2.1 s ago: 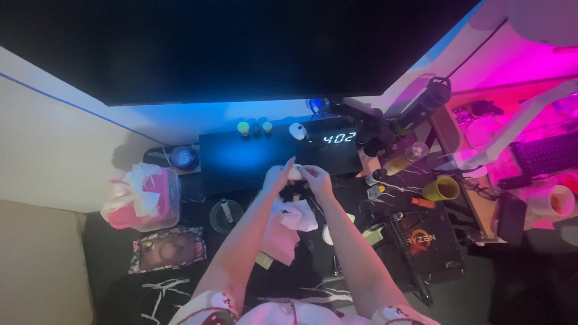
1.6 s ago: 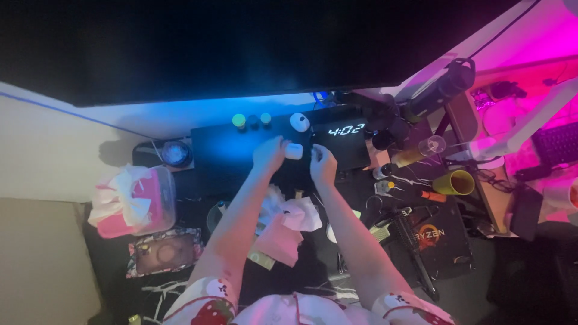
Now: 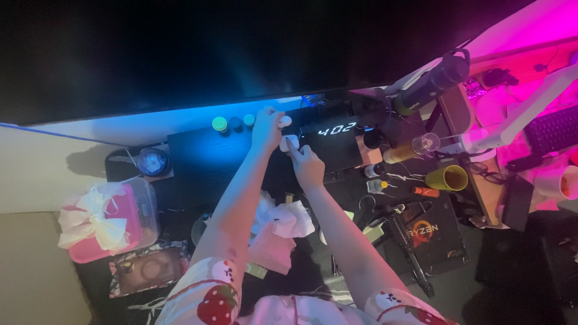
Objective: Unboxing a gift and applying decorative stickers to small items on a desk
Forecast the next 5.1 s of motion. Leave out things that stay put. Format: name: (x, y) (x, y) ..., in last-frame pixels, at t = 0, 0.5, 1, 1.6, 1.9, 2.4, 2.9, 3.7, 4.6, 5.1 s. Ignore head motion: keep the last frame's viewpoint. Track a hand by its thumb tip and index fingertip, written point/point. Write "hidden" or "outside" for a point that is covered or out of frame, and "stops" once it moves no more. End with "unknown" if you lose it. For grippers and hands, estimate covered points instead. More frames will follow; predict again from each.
large white tissue: (294, 219) (294, 219) (294, 219) (292, 236) (306, 260) (303, 266) (305, 270) (306, 268) (329, 253) (310, 247)
small crumpled white wipe: (264, 211) (264, 211) (264, 211) (264, 211) (264, 211) (257, 212) (284, 254) hidden hidden hidden
black fitness band: hidden hidden hidden hidden hidden hidden (265, 246) (265, 231) (221, 211) (251, 222)
left hand: (280, 123)/(282, 112) (287, 130)/(286, 117) (281, 141)/(273, 125) (275, 234)/(272, 225) (293, 269)/(287, 256) (263, 251)/(257, 248) (282, 266)/(278, 252) (272, 227)/(263, 220) (233, 192)/(234, 193) (232, 196)/(262, 204)
right hand: (289, 152)/(291, 143) (290, 151)/(298, 154) (298, 164)/(299, 156) (292, 231)/(287, 222) (302, 250)/(300, 241) (267, 227)/(269, 222) (280, 257)/(282, 251) (304, 246)/(305, 244) (334, 222)/(337, 220) (308, 233)/(310, 230)

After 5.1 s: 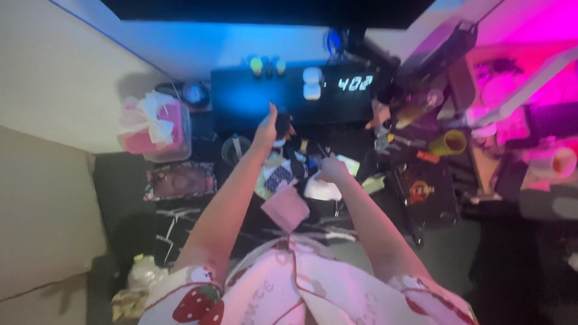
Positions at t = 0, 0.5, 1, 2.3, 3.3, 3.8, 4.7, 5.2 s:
small crumpled white wipe: hidden (290, 95) hidden (289, 119) (295, 118) (297, 122) (298, 160) (312, 119)
black fitness band: (283, 125) hidden hidden (270, 116) (276, 92) (283, 90) stops
smartwatch with black strap: (299, 168) (299, 168) (299, 168) (299, 168) (299, 168) (299, 168) (300, 148) (300, 133)
left hand: (270, 105)/(290, 122) (283, 95)/(289, 111) (276, 88)/(285, 116) (253, 91)/(269, 108) (271, 94)/(266, 96) (276, 88)/(275, 92) (286, 143)/(286, 149) (305, 141)/(303, 131)
right hand: (319, 175)/(321, 174) (292, 116)/(286, 108) (281, 99)/(282, 102) (291, 125)/(289, 114) (293, 102)/(292, 109) (292, 107)/(296, 114) (288, 169)/(296, 154) (303, 110)/(301, 125)

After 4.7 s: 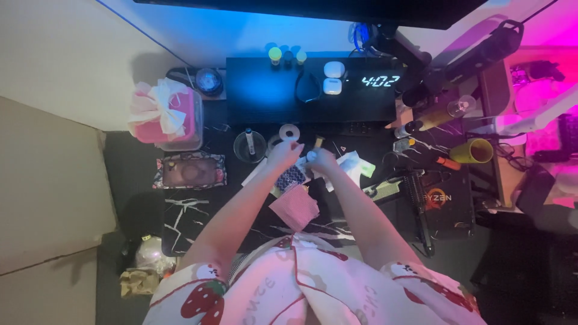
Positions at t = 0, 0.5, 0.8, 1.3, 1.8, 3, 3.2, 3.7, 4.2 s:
small crumpled white wipe: (311, 157) (332, 120) (332, 125) (297, 119) (324, 164) (334, 158) stops
smartwatch with black strap: (315, 151) (320, 138) (320, 143) (290, 136) (293, 131) (323, 117) (323, 116) (328, 111) (330, 114)
left hand: (302, 144)/(301, 149) (324, 146)/(322, 135) (323, 149)/(316, 152) (285, 125)/(296, 122) (289, 124)/(291, 124) (316, 109)/(311, 94) (314, 104)/(313, 97) (318, 105)/(319, 101) (311, 108)/(308, 101)
right hand: (301, 167)/(310, 152) (324, 112)/(321, 127) (344, 92)/(336, 114) (294, 130)/(298, 110) (326, 136)/(325, 137) (351, 112)/(356, 118) (352, 112)/(357, 118) (357, 106)/(361, 114) (352, 116)/(364, 121)

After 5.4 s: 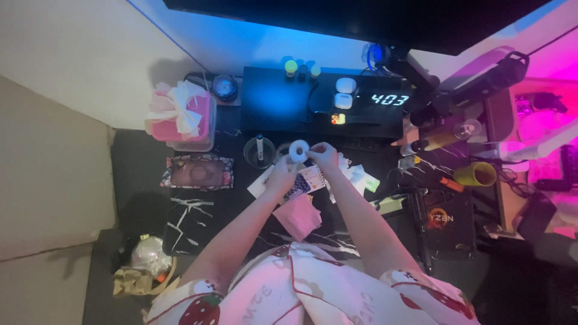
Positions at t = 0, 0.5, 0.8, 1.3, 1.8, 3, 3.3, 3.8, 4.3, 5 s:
small crumpled white wipe: (342, 163) (339, 162) (330, 157) (314, 137) (312, 132) (325, 166) stops
small white tape roll: (299, 151) (300, 159) (296, 154) (305, 150) (301, 136) (257, 148) (255, 157) stops
large clear tape roll: (284, 152) (284, 152) (284, 152) (284, 152) (284, 152) (284, 152) (287, 154) (292, 159) (320, 153) (295, 124)
left hand: (298, 162)/(291, 157) (299, 144)/(305, 152) (284, 133)/(308, 146) (291, 128)/(300, 136) (292, 125)/(298, 129) (255, 148)/(255, 141) (249, 153)/(252, 149) (280, 150)/(279, 146) (322, 142)/(311, 155) (282, 116)/(280, 107)
right hand: (306, 154)/(309, 148) (334, 173)/(339, 160) (331, 155)/(335, 149) (312, 139)/(312, 135) (312, 135)/(313, 130) (266, 149)/(264, 143) (260, 156)/(261, 153) (293, 157)/(293, 151) (323, 156)/(319, 152) (301, 135)/(302, 131)

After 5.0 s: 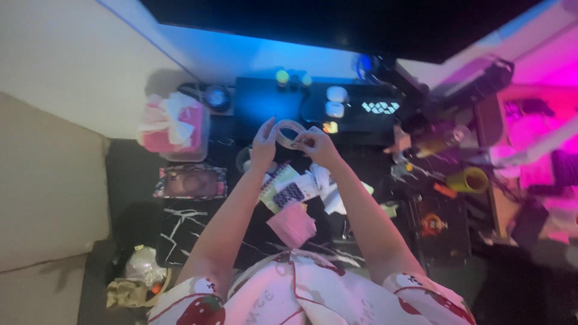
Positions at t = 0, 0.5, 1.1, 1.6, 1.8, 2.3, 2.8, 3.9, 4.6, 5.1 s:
large clear tape roll: (290, 134) (276, 127) (273, 115) stops
dark pill blister pack: (288, 195) (288, 195) (288, 195) (299, 195) (296, 194) (294, 162) (252, 158) (254, 163) stops
green notebook with pink spiral: (278, 184) (278, 184) (278, 184) (278, 184) (278, 184) (278, 184) (278, 184) (281, 191) (287, 188) (290, 181)
left hand: (276, 127)/(275, 118) (280, 128)/(277, 127) (298, 151)/(299, 147) (296, 184)/(289, 185) (296, 183)/(289, 186) (283, 157)/(284, 154) (238, 155)/(242, 153) (275, 166)/(274, 165) (287, 183)/(281, 174) (289, 168)/(280, 165)
right hand: (296, 145)/(297, 141) (283, 138)/(283, 134) (301, 156)/(304, 152) (294, 200)/(305, 193) (294, 198)/(303, 194) (296, 157)/(296, 152) (254, 154)/(251, 150) (292, 158)/(292, 156) (285, 172)/(289, 172) (280, 133)/(277, 121)

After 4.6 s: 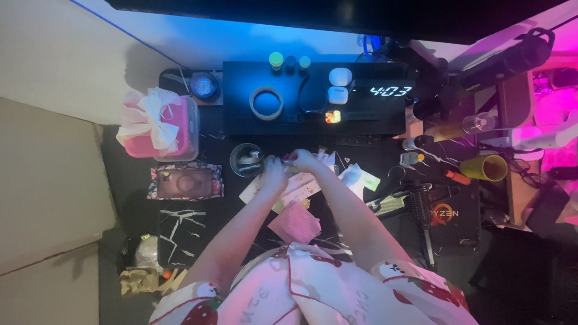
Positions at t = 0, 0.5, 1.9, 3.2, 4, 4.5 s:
large clear tape roll: (266, 104) (265, 101) (291, 149) (296, 159) stops
green notebook with pink spiral: (287, 176) (291, 174) (247, 95) stops
small white spiral notepad: (301, 189) (301, 189) (301, 189) (272, 119) (248, 101) (250, 101)
left hand: (287, 174)/(280, 163) (287, 164)/(277, 161) (276, 125)/(269, 106) (266, 118)/(255, 105) (235, 101)/(221, 101) (248, 105)/(237, 98)
right hand: (284, 162)/(288, 160) (276, 123)/(272, 109) (284, 165)/(295, 157) (275, 120)/(288, 119) (247, 96)/(273, 94) (259, 103)/(278, 94)

